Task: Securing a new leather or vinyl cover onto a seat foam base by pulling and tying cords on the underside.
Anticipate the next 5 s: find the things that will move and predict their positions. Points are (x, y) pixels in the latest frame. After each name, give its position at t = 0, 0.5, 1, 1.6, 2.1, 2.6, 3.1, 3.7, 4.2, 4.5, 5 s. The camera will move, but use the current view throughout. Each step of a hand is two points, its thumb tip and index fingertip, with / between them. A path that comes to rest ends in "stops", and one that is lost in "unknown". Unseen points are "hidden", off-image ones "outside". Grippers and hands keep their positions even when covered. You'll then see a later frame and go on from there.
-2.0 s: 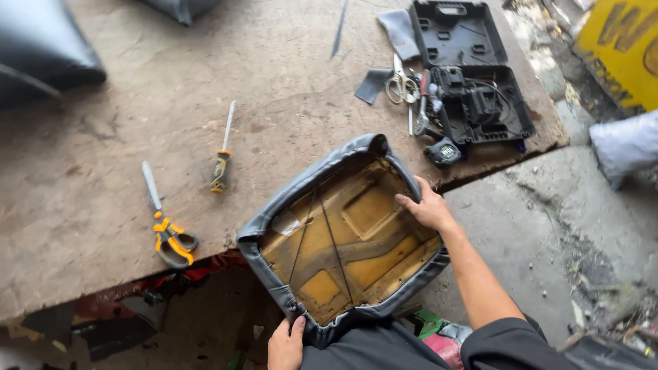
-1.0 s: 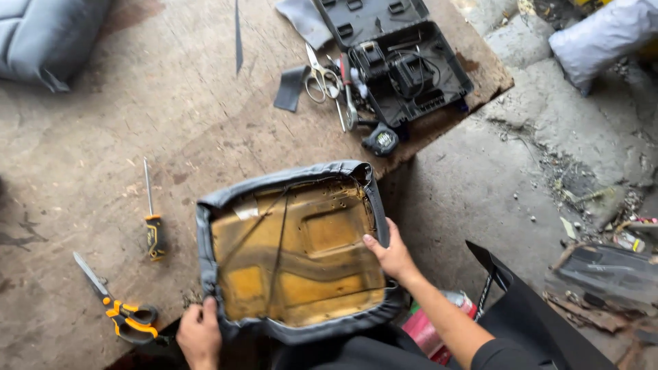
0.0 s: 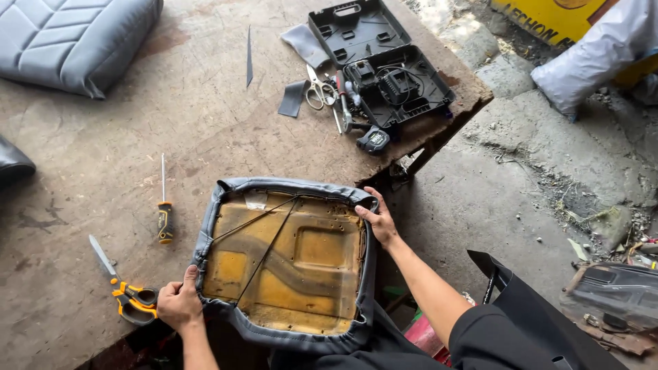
seat base with grey vinyl cover: (286, 262) (283, 263) (286, 262) (298, 258) (301, 253) (294, 244) (289, 240) (299, 246) (306, 247) stops
black cord: (242, 226) (236, 229) (235, 233) (256, 254) (187, 264) (223, 237) (231, 252) (246, 260) (258, 262) (254, 262) (251, 263)
left hand: (191, 265)/(188, 294) (184, 286)/(176, 309) (193, 274)/(193, 299) (195, 244)/(192, 261) (218, 252)/(216, 268) (228, 238)/(229, 265) (250, 266)/(239, 292) (215, 247)/(223, 263) (214, 230)/(205, 243) (211, 230)/(201, 243) (209, 230)/(204, 241)
right hand: (359, 207)/(363, 188) (357, 203)/(365, 192) (347, 186)/(343, 184) (360, 201)/(366, 196) (218, 225)/(201, 210) (221, 224)/(209, 218) (219, 225)/(208, 223) (215, 232)/(210, 226) (218, 230)/(213, 220) stops

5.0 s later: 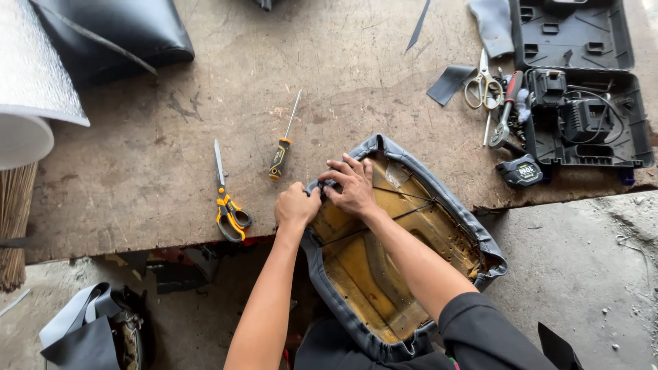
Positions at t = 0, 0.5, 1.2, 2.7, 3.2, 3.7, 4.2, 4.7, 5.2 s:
seat base with grey vinyl cover: (399, 247) (385, 246) (383, 240) (380, 231) (378, 229) (372, 231) stops
black cord: (339, 238) (338, 185) (346, 187) (322, 208) (322, 212) (323, 213) (325, 215) (324, 219) (327, 225)
left hand: (316, 189)/(306, 196) (326, 212)/(321, 210) (341, 218)/(328, 229) (318, 225)/(312, 242) (319, 232)/(312, 248) (328, 240)/(316, 250) (342, 246)/(322, 252) (341, 245)/(321, 253) (329, 247)/(328, 250)
right hand: (323, 188)/(320, 178) (344, 189)/(348, 173) (385, 191)/(394, 192) (332, 156)/(337, 155) (335, 160)/(335, 152) (472, 269)/(481, 268) (452, 261)/(482, 262) (459, 265)/(496, 264) (458, 257)/(489, 260)

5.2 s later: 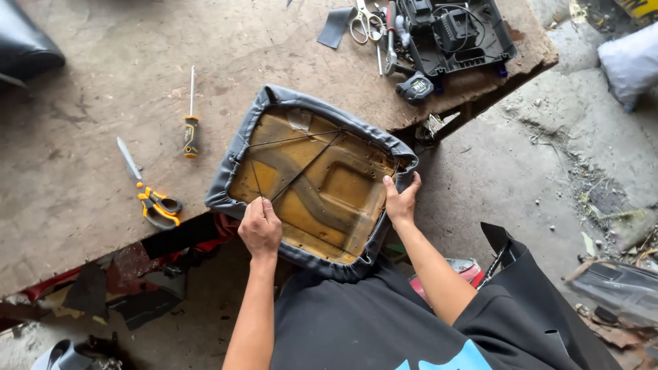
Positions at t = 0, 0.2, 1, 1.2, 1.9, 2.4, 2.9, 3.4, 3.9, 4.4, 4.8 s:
seat base with grey vinyl cover: (311, 183) (315, 184) (336, 196) (338, 197) (338, 199) (339, 197) (339, 195) (333, 198) stops
black cord: (256, 180) (263, 177) (315, 157) (317, 162) (328, 179) (330, 194) (325, 200) (322, 204) (332, 210) (329, 222) (331, 220)
left hand: (264, 199)/(265, 203) (272, 194)/(274, 193) (318, 181)/(320, 185) (319, 187)/(323, 191) (323, 215)/(327, 219) (328, 246)/(331, 249) (325, 253)/(327, 258) (322, 267)/(322, 269) (329, 301)/(332, 302) (332, 309)/(329, 317) (338, 306)/(334, 314)
right hand: (386, 177)/(413, 172) (390, 178)/(415, 176) (428, 218)/(439, 223) (424, 189)/(432, 185) (400, 213)/(416, 192) (340, 216)/(335, 205) (411, 210)/(415, 199) (398, 217)/(411, 196) (340, 262)/(336, 258) (354, 283)/(343, 257) (354, 274)/(357, 272)

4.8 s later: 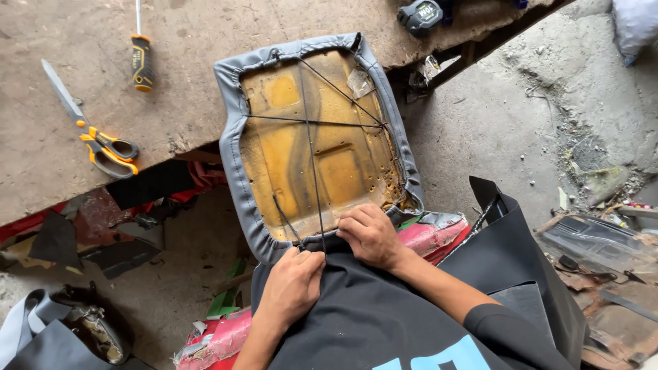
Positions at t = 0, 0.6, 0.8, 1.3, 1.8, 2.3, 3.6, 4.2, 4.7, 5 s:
seat base with grey vinyl cover: (317, 146) (299, 142) (300, 143) (296, 148) stops
black cord: (315, 170) (307, 154) (304, 153) (307, 164) (311, 167) (302, 158) (290, 137) (287, 146) stops
left hand: (321, 262)/(316, 271) (312, 254)/(308, 266) (309, 258)/(306, 266) (309, 265)/(307, 269) (321, 269)/(312, 272) (337, 273)/(318, 290) (297, 133)/(283, 115) (285, 109)/(283, 100) (281, 106)/(283, 99) (282, 118)/(276, 114)
right hand: (339, 229)/(342, 227) (316, 234)/(305, 211) (313, 235)/(309, 214) (305, 160)/(314, 175) (308, 165)/(317, 175) (302, 154)/(303, 160) (291, 102)/(295, 110) (294, 103)/(292, 107) stops

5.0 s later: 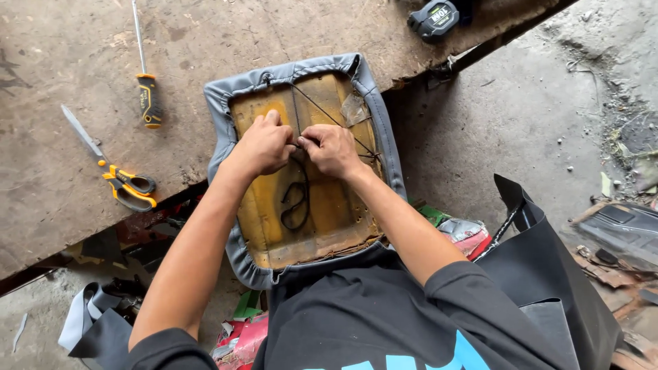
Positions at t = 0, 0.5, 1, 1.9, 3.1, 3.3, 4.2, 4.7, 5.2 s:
black cord: (302, 180) (296, 166) (292, 152) (290, 139) (296, 138) (296, 157) (283, 118) (272, 146) (293, 128)
left hand: (292, 150)/(286, 145) (295, 120)/(284, 120) (291, 101)/(279, 104) (289, 166)/(278, 161) (338, 193)/(338, 196) (322, 216)/(323, 221) (266, 64)/(262, 49) (231, 198)/(233, 179) (297, 108)/(300, 102)
right hand: (300, 138)/(300, 140) (297, 140)/(300, 139) (295, 127)/(296, 125) (294, 133)/(290, 131) (299, 129)/(295, 125) (295, 124)/(294, 128) (292, 130)/(288, 130) (291, 132)/(293, 140) (293, 134)/(292, 134)

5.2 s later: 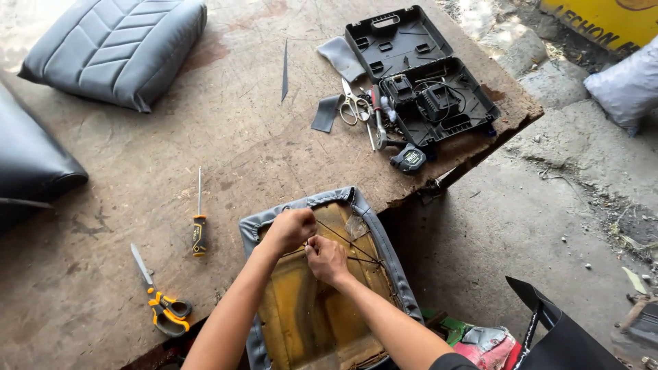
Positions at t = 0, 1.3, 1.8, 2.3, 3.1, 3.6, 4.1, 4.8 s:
seat base with grey vinyl cover: (329, 288) (329, 288) (329, 288) (329, 288) (329, 288) (329, 288) (298, 276) (279, 263)
black cord: (308, 243) (301, 220) (291, 244) (289, 251) outside outside outside outside
left hand: (312, 227)/(313, 222) (307, 244)/(299, 249) (292, 260)/(293, 268) (269, 274)/(275, 287) outside outside (271, 359)/(250, 350) (224, 339)/(201, 336)
right hand: (308, 248)/(308, 248) (307, 248)/(307, 249) (307, 249)/(306, 250) (307, 249)/(307, 251) (300, 256)/(305, 263) (298, 249)/(302, 228) (400, 269)/(404, 263) (356, 330)/(367, 294)

